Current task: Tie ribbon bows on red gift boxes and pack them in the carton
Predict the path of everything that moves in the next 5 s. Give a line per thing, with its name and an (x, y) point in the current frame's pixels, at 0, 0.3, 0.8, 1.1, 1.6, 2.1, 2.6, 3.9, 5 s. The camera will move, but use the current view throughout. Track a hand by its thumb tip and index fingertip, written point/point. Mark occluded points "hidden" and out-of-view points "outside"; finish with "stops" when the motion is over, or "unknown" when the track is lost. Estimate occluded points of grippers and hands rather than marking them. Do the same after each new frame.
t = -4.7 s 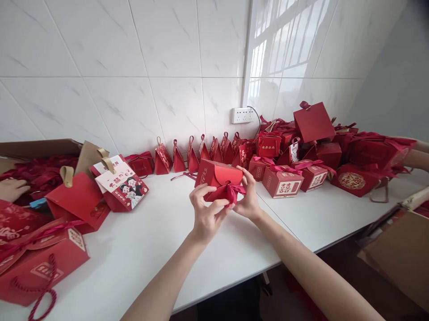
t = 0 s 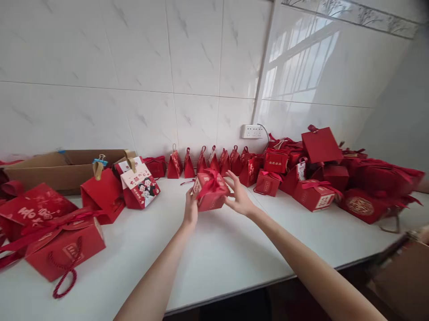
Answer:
red double-happiness gift box with ribbon: (210, 190) (220, 192) (218, 197) (218, 196) (218, 211) (218, 212) (219, 212) (216, 212) (213, 213)
right hand: (222, 200)/(225, 175) (232, 188)/(231, 177) (229, 194)/(228, 177) (228, 195)/(227, 177) (232, 185)/(228, 198) (231, 206)/(244, 212) (239, 196)/(245, 201) (230, 198)/(235, 210) (231, 197)/(241, 205)

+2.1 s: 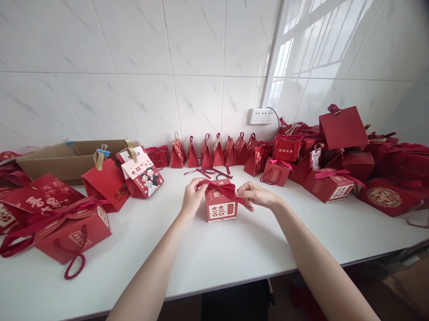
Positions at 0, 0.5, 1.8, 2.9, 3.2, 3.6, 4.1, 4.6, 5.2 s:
red double-happiness gift box with ribbon: (221, 202) (221, 202) (218, 202) (216, 203) (216, 203) (217, 202) (227, 206) stops
left hand: (208, 182)/(209, 183) (204, 176)/(208, 181) (212, 188)/(202, 195) (200, 186)/(197, 192) (196, 191)/(197, 195) (198, 191)/(197, 195) (216, 189)/(211, 199) (216, 190)/(209, 197) (227, 185)/(223, 187)
right hand: (233, 196)/(248, 203) (242, 186)/(249, 192) (232, 188)/(238, 200) (234, 188)/(244, 195) (235, 191)/(242, 199) (235, 184)/(236, 193) (227, 182)/(226, 190) (227, 184)/(231, 181) (226, 186)/(223, 188)

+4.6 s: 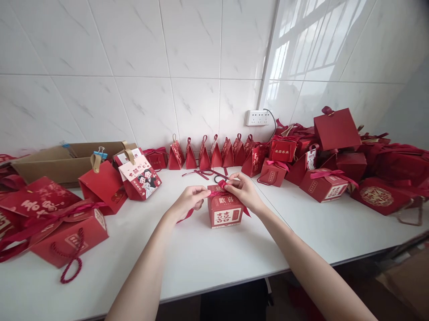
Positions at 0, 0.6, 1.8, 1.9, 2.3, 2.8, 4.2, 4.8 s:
left hand: (213, 191)/(206, 199) (224, 186)/(221, 188) (221, 191)/(221, 190) (220, 190)/(221, 191) (224, 189)/(218, 197) (222, 187)/(223, 194) (211, 196)/(206, 204) (212, 201)/(210, 208)
right hand: (224, 185)/(228, 182) (223, 187)/(221, 189) (223, 188)/(221, 189) (223, 188)/(221, 189) (223, 188)/(223, 189) (225, 187)/(225, 187) (243, 198)/(239, 201) (236, 199)/(230, 200)

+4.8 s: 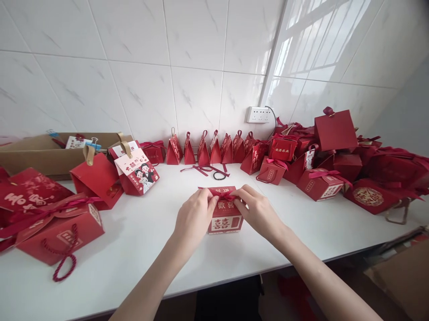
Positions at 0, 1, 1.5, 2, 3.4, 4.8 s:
red double-happiness gift box with ribbon: (224, 212) (225, 216) (225, 216) (225, 216) (228, 217) (220, 203)
left hand: (214, 198)/(211, 206) (214, 197)/(213, 205) (215, 198)/(214, 207) (215, 199)/(214, 207) (214, 199)/(213, 207) (198, 180)/(187, 176)
right hand: (237, 197)/(231, 198) (235, 201)/(236, 203) (236, 196)/(235, 201) (234, 191)/(234, 203) (244, 197)/(238, 205) (244, 251)/(238, 267)

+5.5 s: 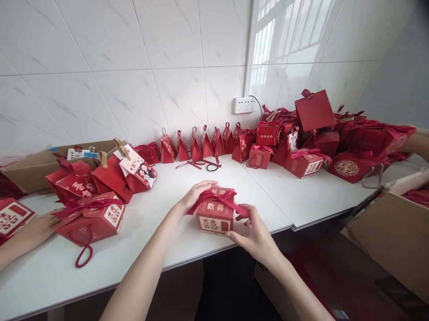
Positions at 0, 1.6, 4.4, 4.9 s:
red double-happiness gift box with ribbon: (217, 212) (261, 228) hidden outside
left hand: (212, 184)/(219, 183) (259, 229)/(229, 187) unknown
right hand: (227, 228)/(237, 203) (272, 244)/(302, 223) unknown

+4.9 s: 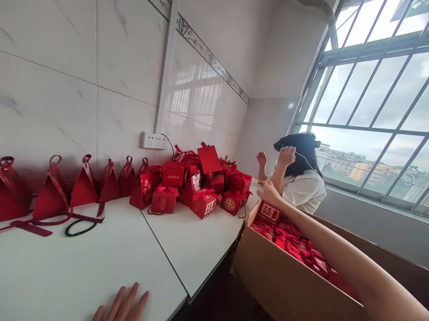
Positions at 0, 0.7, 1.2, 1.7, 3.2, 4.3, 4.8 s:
red double-happiness gift box with ribbon: (204, 204) (204, 205) (177, 240) (142, 317) outside stops
right hand: (258, 192)/(256, 184) (201, 205)/(211, 193) (179, 255)/(183, 214) (170, 287)/(175, 253) (165, 292)/(171, 304) (209, 258)/(210, 253) unknown

